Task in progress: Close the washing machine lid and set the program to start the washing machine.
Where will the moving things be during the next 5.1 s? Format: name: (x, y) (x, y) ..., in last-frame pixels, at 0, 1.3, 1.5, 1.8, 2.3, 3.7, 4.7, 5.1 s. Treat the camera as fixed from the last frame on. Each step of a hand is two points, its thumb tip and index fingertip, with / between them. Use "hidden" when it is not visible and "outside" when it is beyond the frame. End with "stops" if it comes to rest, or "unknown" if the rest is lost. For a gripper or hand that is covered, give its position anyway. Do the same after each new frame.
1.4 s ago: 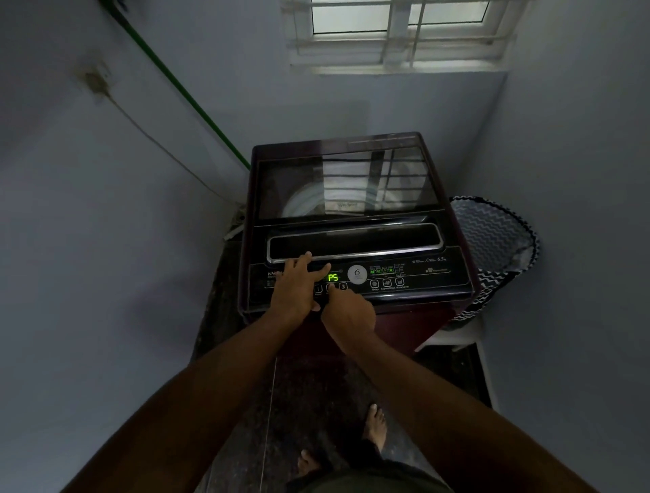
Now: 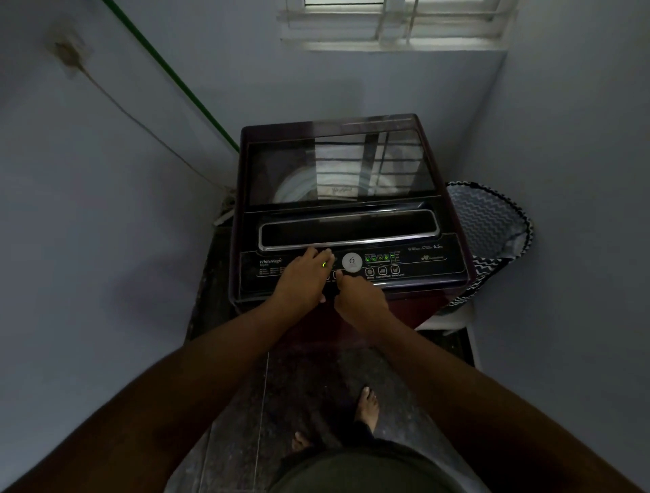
right hand: (339, 289)/(336, 276) (337, 288)/(339, 284) (332, 285)/(337, 283) (335, 282)/(340, 282) (328, 272)/(331, 255) (361, 277)/(345, 261) (353, 308)/(340, 269) (343, 299)/(340, 269)

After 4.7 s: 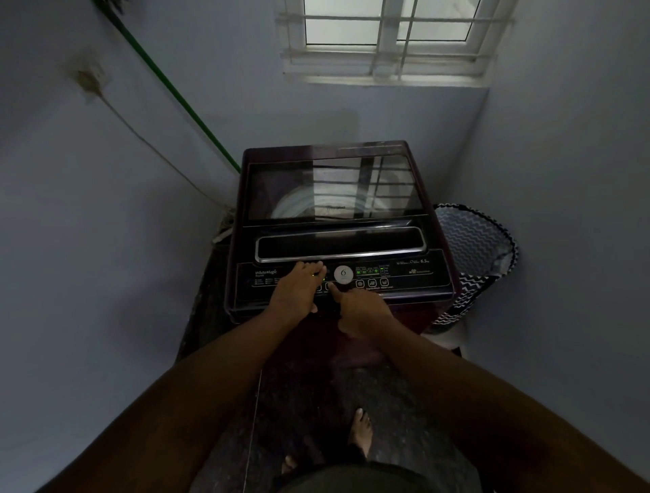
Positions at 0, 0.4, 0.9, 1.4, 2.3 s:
right hand: (342, 318)/(331, 281) (333, 309)/(331, 281) (325, 300)/(332, 298) (327, 296)/(329, 282) (320, 297)/(329, 292)

